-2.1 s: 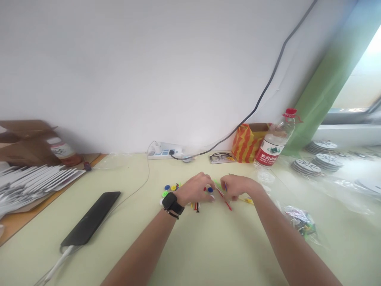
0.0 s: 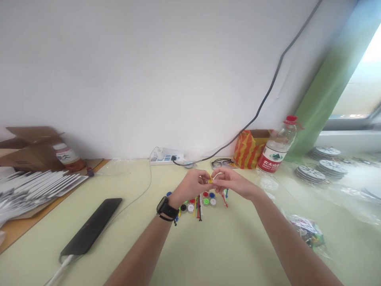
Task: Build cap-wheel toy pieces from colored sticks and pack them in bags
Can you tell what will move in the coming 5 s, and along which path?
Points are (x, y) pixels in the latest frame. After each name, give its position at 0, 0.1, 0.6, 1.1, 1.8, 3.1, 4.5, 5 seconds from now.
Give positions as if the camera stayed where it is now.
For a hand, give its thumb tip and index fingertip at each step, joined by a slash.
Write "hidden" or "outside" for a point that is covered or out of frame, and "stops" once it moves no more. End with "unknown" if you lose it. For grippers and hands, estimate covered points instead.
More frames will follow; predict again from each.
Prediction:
yellow stick: (215, 177) (217, 177) (227, 170) (224, 193) (225, 196) hidden hidden (223, 194)
yellow cap wheel: (211, 180) (212, 182) (209, 184) (212, 217) (205, 209) stops
black stick: hidden hidden hidden hidden (235, 181) (217, 199) (219, 197) (222, 201)
black cap wheel: hidden hidden hidden hidden (235, 183) (216, 199) (214, 208) (212, 209)
left hand: (217, 187)/(211, 187) (218, 190)/(215, 187) (214, 191)/(210, 189) (214, 224)/(215, 220) (207, 192)/(209, 185) (218, 203)/(216, 205) (217, 211)/(220, 205) (242, 244)/(243, 226)
right hand: (213, 182)/(214, 181) (213, 184)/(213, 181) (222, 178)/(217, 177) (226, 192)/(224, 185) (234, 183)/(234, 182) (219, 202)/(214, 202) (226, 196)/(221, 194) (225, 197)/(223, 195)

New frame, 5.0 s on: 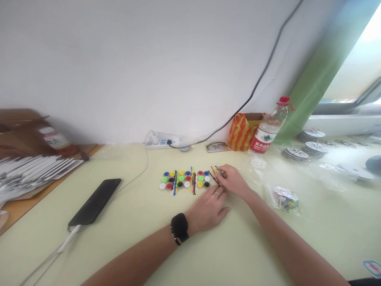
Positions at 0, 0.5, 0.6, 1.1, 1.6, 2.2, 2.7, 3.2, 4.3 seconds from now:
yellow stick: (215, 172) hidden hidden hidden (208, 182) stops
black stick: (214, 179) (214, 182) (212, 184) (209, 184) stops
red stick: (217, 177) hidden hidden hidden (206, 180) stops
blue stick: (220, 172) hidden hidden hidden (210, 178) stops
green stick: (218, 173) hidden hidden hidden (209, 181) (209, 181) (209, 181) hidden hidden
empty clear plastic bag: (257, 167) (257, 167) (257, 167) (257, 167) (254, 166) (231, 184) (217, 146) stops
clear bag for toy parts: (285, 199) (285, 199) (285, 199) (285, 199) (285, 199) (285, 199) (285, 199) (277, 195) (231, 158)
left hand: (230, 211)/(231, 197) (214, 190)/(212, 174) (215, 191)/(212, 174) (213, 190)/(209, 172) (240, 237)/(248, 220) (237, 231)/(244, 218) (237, 231)/(244, 218) (235, 220)/(235, 219) (237, 168)/(237, 155)
right hand: (217, 176)/(215, 174) (215, 178)/(211, 180) (213, 179)/(208, 179) (210, 181)/(202, 175) (239, 171)/(238, 172) (233, 168)/(231, 169) (235, 161)/(234, 161) (278, 193)/(285, 192) (236, 159)/(238, 157)

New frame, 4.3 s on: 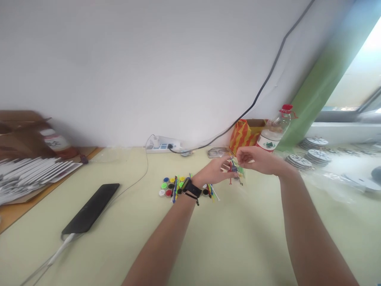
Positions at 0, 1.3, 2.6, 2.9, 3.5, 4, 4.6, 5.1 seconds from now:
clear bag for toy parts: (236, 168) (261, 143) hidden hidden hidden hidden hidden hidden
red stick: hidden (232, 193) (218, 167) (219, 166) (219, 165) (222, 167) (221, 172) (227, 175)
red cap wheel: hidden (232, 193) (216, 163) (217, 162) (217, 163) (220, 165) stops
green stick: hidden (243, 174) (234, 166) (235, 165) (249, 185) stops
green cap wheel: hidden (243, 172) (235, 165) (236, 165) (249, 184) stops
left hand: (240, 176)/(239, 162) (238, 191)/(234, 185) (221, 165)/(219, 164) (221, 163)/(220, 162) (221, 166)/(218, 163) (224, 171)/(221, 169) (221, 173)/(221, 172) (222, 174)/(223, 173)
right hand: (239, 167)/(241, 165) (273, 139)/(276, 133) (236, 167)/(240, 170) (232, 169)/(232, 166) (233, 177)/(232, 171) (221, 170)/(221, 169) (223, 174)/(221, 169) (222, 173)/(220, 167)

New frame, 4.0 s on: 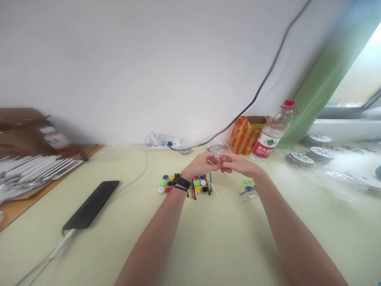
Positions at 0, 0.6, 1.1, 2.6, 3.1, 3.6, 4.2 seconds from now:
red stick: (221, 164) (220, 170) (227, 173) (232, 180) stops
red cap wheel: (219, 162) (219, 163) (220, 165) (218, 178) stops
green stick: (248, 183) (248, 183) (248, 183) (248, 168) (223, 151) (225, 156) (225, 156)
green cap wheel: (248, 182) (248, 182) (248, 182) (248, 169) (222, 155) stops
left hand: (223, 169)/(221, 167) (220, 171)/(221, 169) (221, 171)/(222, 171) (226, 169)/(225, 165) (225, 161)/(226, 156) (225, 165)/(225, 161) (226, 165)/(227, 164)
right hand: (220, 168)/(221, 167) (222, 171)/(220, 167) (222, 171)/(219, 165) (246, 169)/(246, 169) (223, 153)/(223, 152) (224, 161)/(223, 161) (226, 162)/(224, 161)

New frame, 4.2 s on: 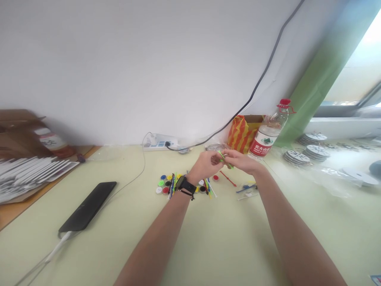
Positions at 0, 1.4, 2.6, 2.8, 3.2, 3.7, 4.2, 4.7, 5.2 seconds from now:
green stick: (222, 156) (234, 174) stops
green cap wheel: (219, 157) (224, 180) (222, 178) stops
yellow stick: hidden (263, 176) (224, 148) (228, 157) (235, 171) (231, 172) stops
yellow cap wheel: hidden (263, 176) (224, 153) (225, 165) (222, 187) (220, 185) stops
blue stick: (243, 189) (243, 189) (243, 189) (243, 189) (243, 189) (249, 178) (242, 166) (227, 155) (226, 154)
blue cap wheel: (245, 187) (245, 187) (245, 187) (245, 187) (245, 187) (250, 177) (238, 167) (225, 154) (225, 157)
left hand: (224, 164)/(224, 163) (224, 179)/(223, 175) (224, 161)/(225, 159) (227, 177)/(226, 176) (223, 193)/(225, 188) (221, 186)/(217, 180) (223, 176)/(222, 168) (228, 160)/(231, 154) (227, 161)/(228, 160)
right hand: (224, 162)/(221, 161) (264, 180)/(261, 177) (226, 156)/(224, 157) unknown

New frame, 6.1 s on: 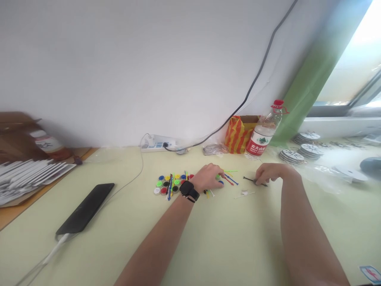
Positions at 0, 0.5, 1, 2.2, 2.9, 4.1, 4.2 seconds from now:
black stick: (254, 181) (236, 161) (219, 159) (227, 174) hidden hidden hidden
black cap wheel: (257, 182) (238, 164) (220, 155) (217, 188) (217, 188) hidden hidden
white stick: (245, 195) (245, 195) (245, 195) (244, 195) (233, 178) stops
white cap wheel: (245, 192) (245, 192) (245, 192) (244, 192) (230, 171) (228, 195) (227, 192)
left hand: (224, 186)/(226, 180) (222, 179)/(223, 173) (223, 160)/(225, 153) (217, 192)/(220, 189) (233, 173)/(233, 172) (228, 197)/(231, 197) (228, 195)/(229, 193)
right hand: (260, 185)/(260, 182) (235, 165)/(241, 165) (220, 160)/(220, 158) (247, 199)/(246, 198) (231, 171)/(229, 175) (230, 177)/(226, 171) (230, 178)/(226, 170)

